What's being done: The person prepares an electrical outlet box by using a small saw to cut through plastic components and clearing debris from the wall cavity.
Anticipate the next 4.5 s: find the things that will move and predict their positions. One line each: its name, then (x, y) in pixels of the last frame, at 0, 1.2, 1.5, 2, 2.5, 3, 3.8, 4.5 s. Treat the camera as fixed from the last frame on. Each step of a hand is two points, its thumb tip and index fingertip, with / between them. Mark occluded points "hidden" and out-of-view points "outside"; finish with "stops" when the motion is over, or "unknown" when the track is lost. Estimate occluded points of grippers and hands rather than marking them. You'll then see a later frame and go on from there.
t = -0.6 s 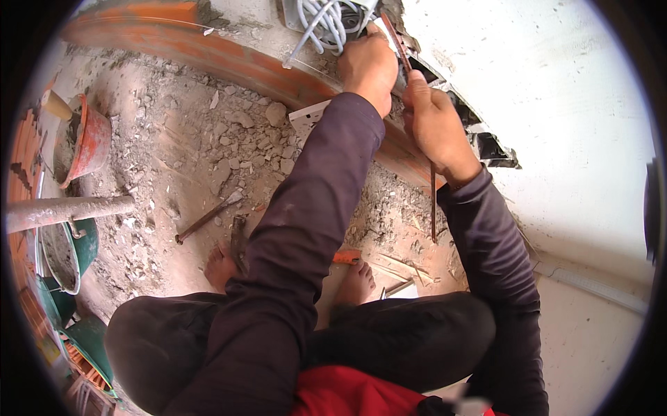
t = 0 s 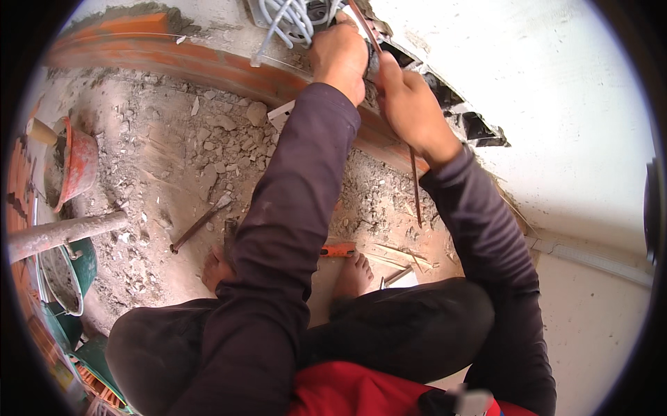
thin rusty hand saw: (396, 100) (385, 84) (389, 83) (395, 88) (396, 103) (389, 81) (398, 101) (400, 93)
right hand: (386, 54)/(376, 91) (380, 46)/(370, 85) (383, 37)/(374, 75) (386, 46)/(375, 84) (381, 57)/(371, 93) (380, 37)/(373, 74) (387, 59)/(377, 96) (388, 51)/(380, 91)

